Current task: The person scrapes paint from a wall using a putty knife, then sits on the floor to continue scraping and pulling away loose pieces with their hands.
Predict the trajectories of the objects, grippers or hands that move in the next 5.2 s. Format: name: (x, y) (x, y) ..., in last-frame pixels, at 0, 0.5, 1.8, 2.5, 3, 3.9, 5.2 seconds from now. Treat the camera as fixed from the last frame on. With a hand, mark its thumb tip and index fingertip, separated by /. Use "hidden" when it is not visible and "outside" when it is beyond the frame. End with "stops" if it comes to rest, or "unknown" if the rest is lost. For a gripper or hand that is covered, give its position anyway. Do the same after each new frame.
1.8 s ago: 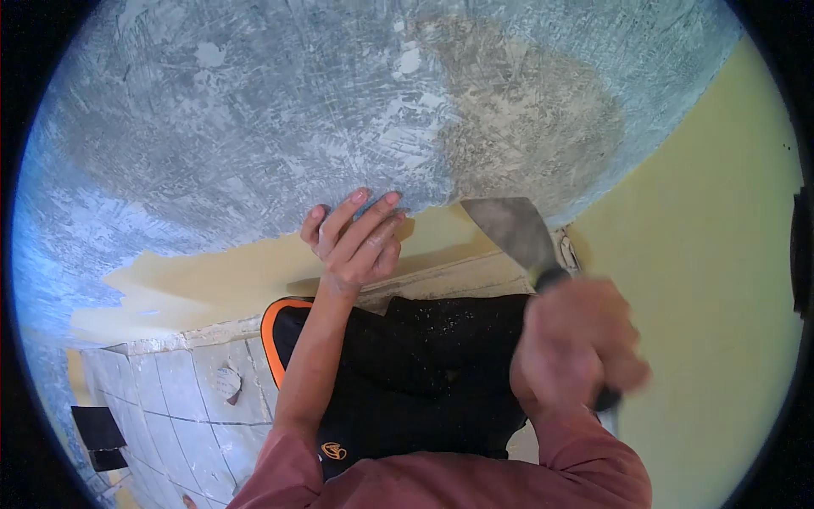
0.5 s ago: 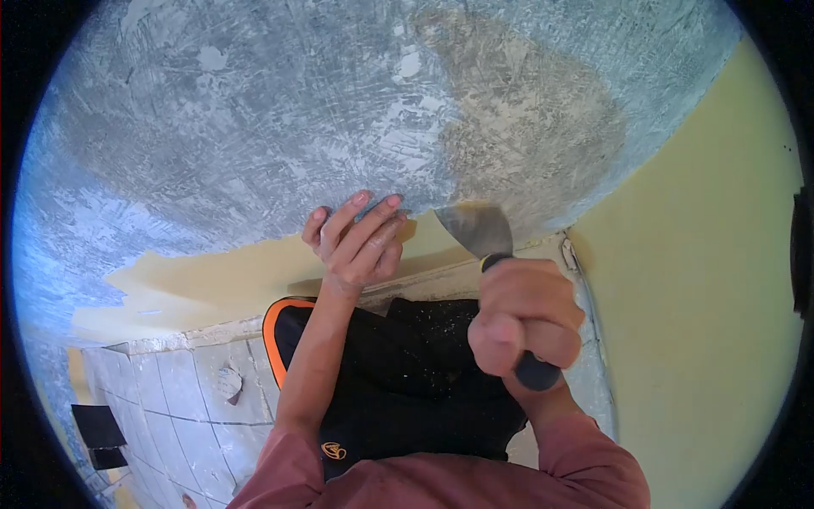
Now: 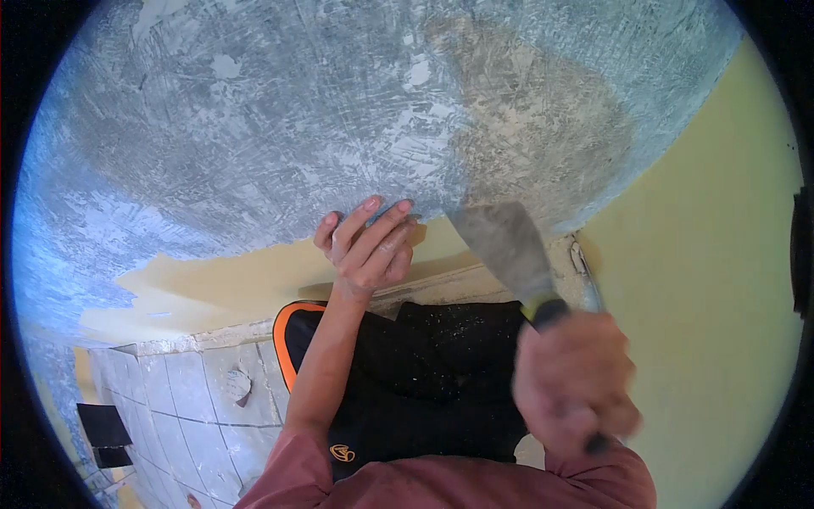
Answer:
putty knife with black handle: (537, 290) (541, 290) (517, 251) (536, 266) (561, 250) (548, 246) (551, 246)
right hand: (566, 393)/(563, 389) (543, 389)/(553, 394) (534, 302)/(527, 317) (513, 299)/(518, 319) (603, 296)/(590, 315) (535, 264)/(536, 273) (587, 308)/(579, 322)

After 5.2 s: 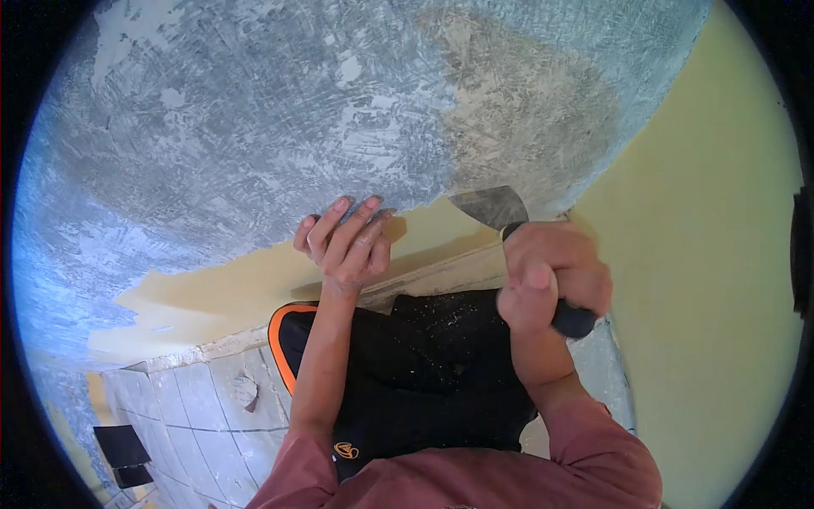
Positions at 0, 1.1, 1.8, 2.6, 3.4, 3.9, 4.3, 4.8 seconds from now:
putty knife with black handle: (511, 228) (509, 227) (510, 225) (501, 226) (546, 255) (524, 239) (523, 250) (496, 253)
right hand: (554, 292)/(552, 306) (532, 286)/(535, 302) (532, 254)/(531, 277) (515, 259)/(514, 271) (602, 350)/(583, 361) (541, 288)/(535, 298) (501, 276)/(506, 290) (471, 305)/(482, 311)

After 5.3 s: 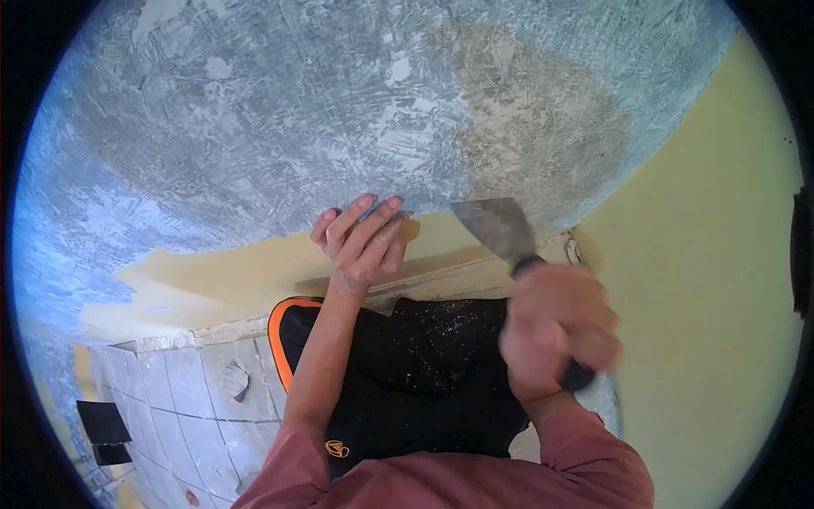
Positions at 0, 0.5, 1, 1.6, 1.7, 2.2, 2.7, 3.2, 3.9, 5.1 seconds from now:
putty knife with black handle: (520, 257) (502, 243) (502, 251) (492, 244) (532, 263) (487, 246) (486, 252) (529, 285) (480, 247) (469, 256)
right hand: (510, 310)/(519, 335) (498, 277)/(514, 302) (489, 289)/(503, 302) (501, 272)/(508, 288) (534, 330)/(531, 338) (484, 299)/(494, 309) (504, 324)/(516, 338) (514, 363)/(525, 381) (472, 306)/(477, 306) (491, 319)/(498, 335)

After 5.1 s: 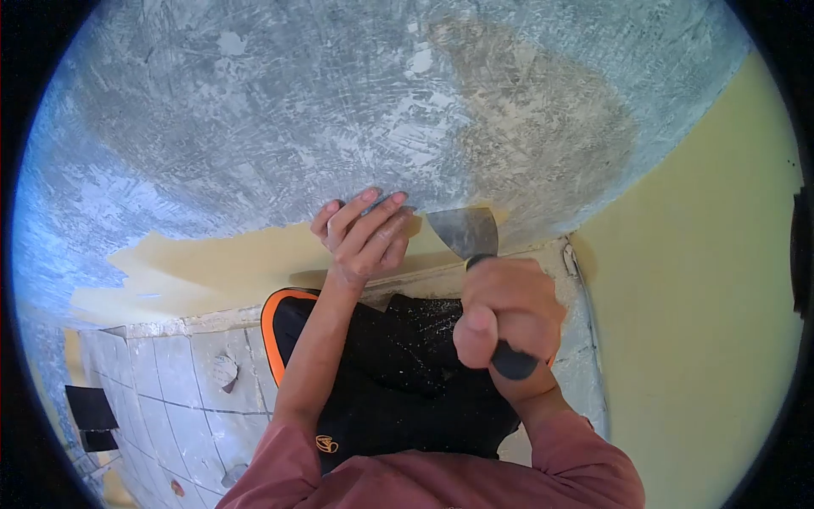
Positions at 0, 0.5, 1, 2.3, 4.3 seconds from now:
putty knife with black handle: (480, 256) (506, 278) (516, 280) (472, 258) (456, 263)
left hand: (389, 222)/(406, 214) (388, 222)/(404, 213) (385, 228)/(399, 217) (379, 258)/(369, 242) (382, 259)/(369, 239)
right hand: (499, 320)/(504, 336) (487, 321)/(494, 335) (497, 334)/(504, 354) (464, 324)/(472, 317) (461, 330)/(468, 335)

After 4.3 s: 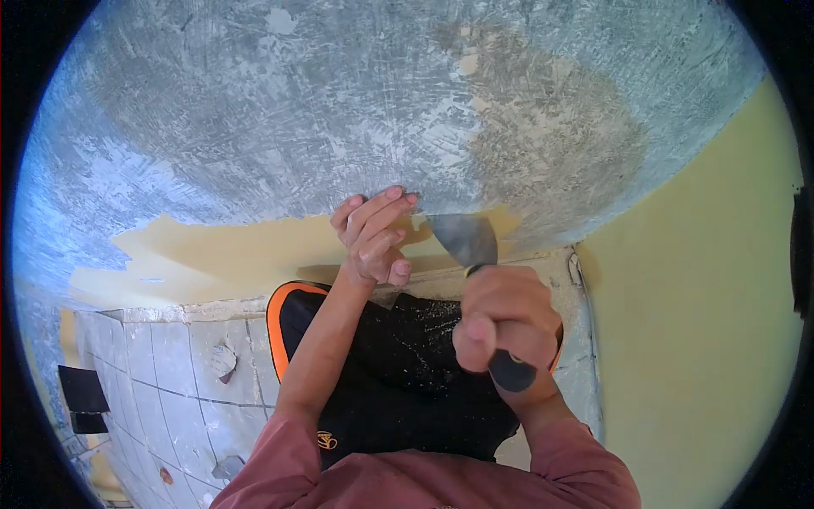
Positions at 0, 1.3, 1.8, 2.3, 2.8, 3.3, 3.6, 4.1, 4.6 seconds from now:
putty knife with black handle: (481, 265) (495, 283) (468, 264) (456, 268) (474, 306) (452, 276) (450, 293) (430, 267) (447, 279)
left hand: (402, 256)/(389, 236) (395, 262)/(389, 239) (373, 261)/(366, 238) (373, 263)/(371, 235) stops
right hand: (482, 331)/(488, 336) (476, 351)/(492, 360) (447, 333)/(455, 329) (473, 326)/(486, 356) (491, 421)/(504, 424) (436, 348)/(452, 343) (439, 380)/(457, 379) (414, 319)/(426, 327) (452, 365)/(479, 375)

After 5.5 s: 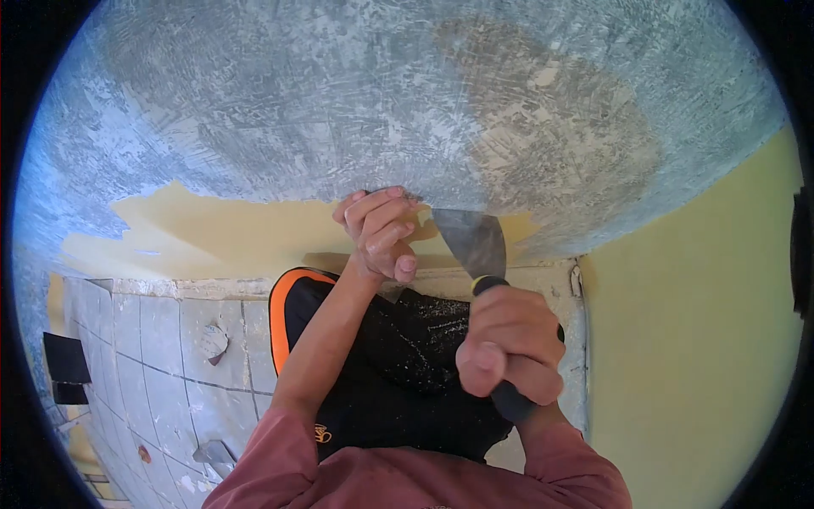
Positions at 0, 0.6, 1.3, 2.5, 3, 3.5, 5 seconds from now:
putty knife with black handle: (487, 277) (487, 273) (511, 292) (540, 305) (520, 299) (494, 278) (549, 294)
right hand: (477, 339)/(487, 350) (470, 328)/(497, 348) (487, 387)/(511, 392) (532, 381)/(535, 388) (498, 357)/(525, 373) (476, 336)/(491, 352) (537, 355)/(549, 368)

